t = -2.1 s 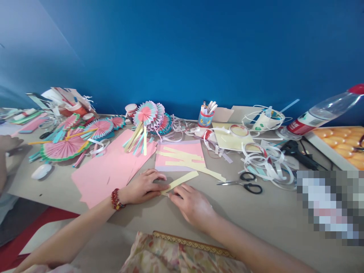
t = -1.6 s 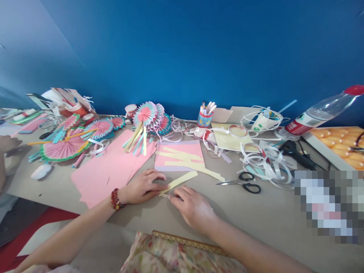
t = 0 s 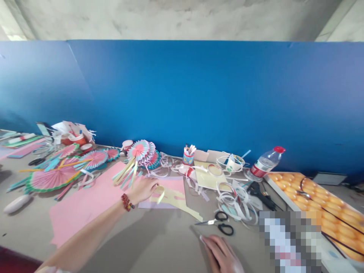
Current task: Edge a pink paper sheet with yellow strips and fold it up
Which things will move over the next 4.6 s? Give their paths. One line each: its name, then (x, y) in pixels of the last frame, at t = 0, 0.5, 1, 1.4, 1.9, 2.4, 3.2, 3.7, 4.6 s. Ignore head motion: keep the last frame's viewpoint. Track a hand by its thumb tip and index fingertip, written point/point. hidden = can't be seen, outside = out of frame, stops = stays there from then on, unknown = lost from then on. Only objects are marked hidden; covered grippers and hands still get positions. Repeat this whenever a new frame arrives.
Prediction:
pink paper sheet with lavender borders: (165, 192) (165, 192) (165, 192) (165, 192) (165, 192) (165, 192) (165, 192) (167, 190) (191, 204)
yellow paper strip: (187, 209) (187, 209) (187, 209) (194, 213) (178, 177) hidden hidden hidden hidden
bunch of yellow paper strips: (169, 194) (169, 194) (169, 194) (169, 194) (169, 194) (171, 191) (170, 188) (169, 180) (163, 179)
slim craft knife: (202, 238) (206, 230) (205, 228) (212, 223) (210, 222) (207, 222) (203, 224) stops
left hand: (155, 184)/(158, 187) (184, 214)/(186, 202) (177, 196)/(180, 187) (193, 214)/(194, 211) (174, 176)/(174, 176) (169, 191)/(174, 184) (163, 191)/(169, 188) (161, 181)/(166, 181) (152, 223)/(163, 208)
right hand: (211, 248)/(201, 238) (211, 248)/(201, 237) (212, 247)/(202, 236) (216, 246)/(208, 234) (217, 246)/(210, 233) (214, 246)/(207, 235) (192, 206)/(183, 200) (194, 205)/(188, 205) (230, 224)/(224, 217)

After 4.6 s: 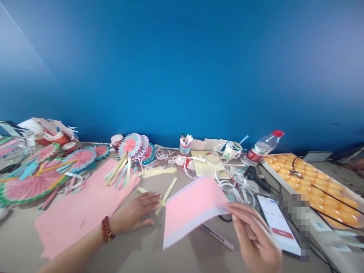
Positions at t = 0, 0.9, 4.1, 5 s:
pink paper sheet with lavender borders: (195, 206) (172, 207) (177, 223) (177, 223)
left hand: (153, 220)/(163, 204) (148, 215)/(166, 198) (151, 272)/(161, 255) (171, 182)/(170, 179)
right hand: (237, 219)/(230, 213) (205, 229)/(202, 210) (227, 272)/(215, 254) (184, 223)/(179, 204)

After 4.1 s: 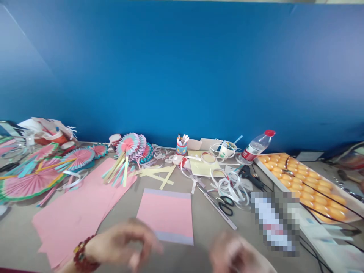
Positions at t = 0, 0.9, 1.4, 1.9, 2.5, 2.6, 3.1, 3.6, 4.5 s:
left hand: (144, 262)/(154, 248) (166, 181)/(166, 177) (164, 174)/(165, 174) (168, 169)/(170, 168) (167, 181)/(171, 185) (167, 179)/(169, 183) (164, 231)/(174, 205) (173, 230)/(182, 207) (164, 240)/(172, 213)
right hand: (216, 262)/(207, 247) (179, 220)/(175, 202) unknown

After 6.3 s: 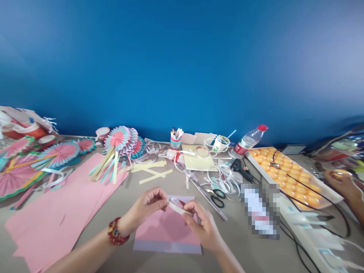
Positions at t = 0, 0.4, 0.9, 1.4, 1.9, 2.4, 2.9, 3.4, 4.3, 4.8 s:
thin roll of white tape: (180, 206) (182, 210) (196, 209) (199, 203) (200, 198) (198, 196) (198, 193) stops
left hand: (169, 200)/(165, 203) (162, 203)/(158, 208) (142, 205)/(139, 211) (143, 201)/(142, 206) (143, 198)/(142, 203) (141, 198)/(142, 201) stops
right hand: (185, 213)/(185, 217) (184, 216)/(182, 216) (197, 218)/(191, 214) (197, 210)/(191, 205) (196, 204)/(192, 202) (194, 203)/(189, 202) stops

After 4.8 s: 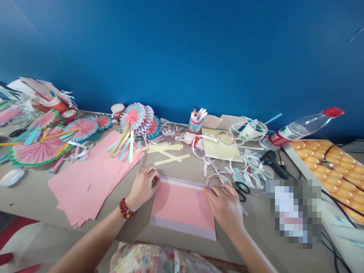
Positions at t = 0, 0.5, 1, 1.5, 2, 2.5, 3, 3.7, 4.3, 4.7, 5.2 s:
thin roll of white tape: (217, 183) (217, 182) (217, 183) (217, 181) (217, 181) (217, 181) (217, 180) (220, 181) (222, 182) (225, 184) (227, 186)
left hand: (157, 179)/(157, 180) (155, 180)/(158, 175) (156, 181)/(163, 181) (156, 181)/(163, 182) (156, 181)/(162, 182) (156, 181)/(162, 182) (156, 180)/(162, 182) (193, 205)/(201, 196) (198, 211)/(204, 196) (199, 214)/(205, 197) (199, 216)/(206, 198)
right hand: (210, 191)/(204, 189) (210, 191)/(204, 190) (210, 191)/(204, 189) (211, 190)/(204, 190) (210, 190)/(204, 189) (209, 191)/(204, 190) (210, 189)/(206, 191) (209, 186)/(206, 184) (216, 192)/(208, 184) (218, 192)/(214, 191) (220, 191)/(216, 191)

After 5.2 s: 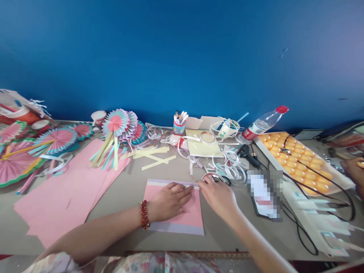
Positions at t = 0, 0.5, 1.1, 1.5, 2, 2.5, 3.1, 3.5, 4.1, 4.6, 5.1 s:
pink paper sheet with lavender borders: (173, 206) (173, 206) (173, 206) (173, 206) (173, 206) (173, 206) (173, 206) (170, 196) (170, 195) (166, 199) (165, 203)
thin roll of white tape: (211, 180) (212, 181) (213, 182) (213, 183) (220, 186) (237, 175) (217, 176) (209, 186) (220, 190) (221, 183) (189, 196)
left hand: (188, 213)/(193, 195) (190, 212)/(194, 196) (193, 215)/(195, 196) (194, 217)/(194, 196) (194, 218)/(195, 195) (196, 219)/(198, 196) (177, 209)/(181, 185) (182, 190)/(184, 182) (174, 201)/(179, 185) (160, 213)/(169, 193) (177, 200)/(179, 194)
right hand: (205, 187)/(202, 187) (204, 188)/(201, 188) (204, 189)/(201, 190) (204, 189)/(201, 191) (211, 190)/(207, 190) (231, 184)/(227, 180) (224, 169)/(223, 169) (209, 185)/(205, 186) (220, 187)/(218, 186) (222, 178)/(219, 177) (195, 197)/(189, 195)

